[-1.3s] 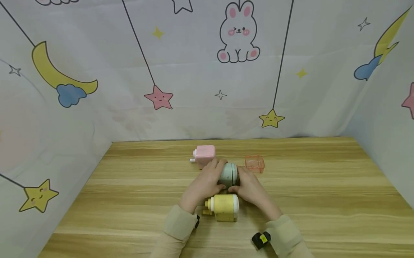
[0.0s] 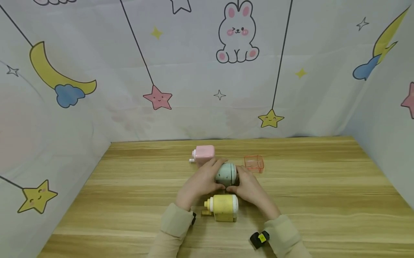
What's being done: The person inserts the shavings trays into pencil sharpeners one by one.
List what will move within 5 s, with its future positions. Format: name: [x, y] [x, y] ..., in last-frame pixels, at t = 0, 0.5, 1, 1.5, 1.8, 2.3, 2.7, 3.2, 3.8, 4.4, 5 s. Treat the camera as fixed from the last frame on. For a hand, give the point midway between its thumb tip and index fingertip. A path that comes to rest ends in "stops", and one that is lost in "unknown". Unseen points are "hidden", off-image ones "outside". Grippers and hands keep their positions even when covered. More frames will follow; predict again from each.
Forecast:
left hand: [222, 172] [224, 172] [225, 171] [219, 162] [216, 161] [210, 158] [207, 158] [203, 158] [201, 154] stops
right hand: [225, 176] [225, 177] [224, 177] [232, 173] [234, 170] [240, 164] [245, 163] [250, 162] [248, 160] [249, 162] [249, 163]

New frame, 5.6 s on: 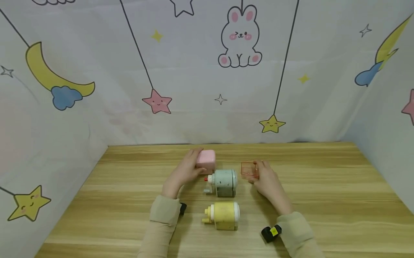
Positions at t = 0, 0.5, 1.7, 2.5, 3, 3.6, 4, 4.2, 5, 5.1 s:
pink pencil sharpener: [206, 161] [206, 160] [210, 159] [214, 159] [215, 159] stops
translucent pink shavings tray: [250, 171] [248, 170] [242, 169] [239, 169] [238, 169] [237, 168] stops
left hand: [201, 158] [202, 158] [206, 157] [209, 157] [211, 157] stops
right hand: [248, 169] [246, 169] [240, 169] [236, 168] [236, 168] stops

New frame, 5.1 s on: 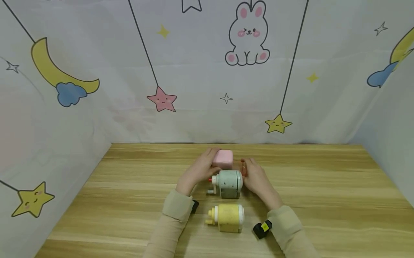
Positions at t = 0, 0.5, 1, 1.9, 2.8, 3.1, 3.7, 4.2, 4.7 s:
right hand: [238, 166] [235, 163] [233, 164] [233, 163] stops

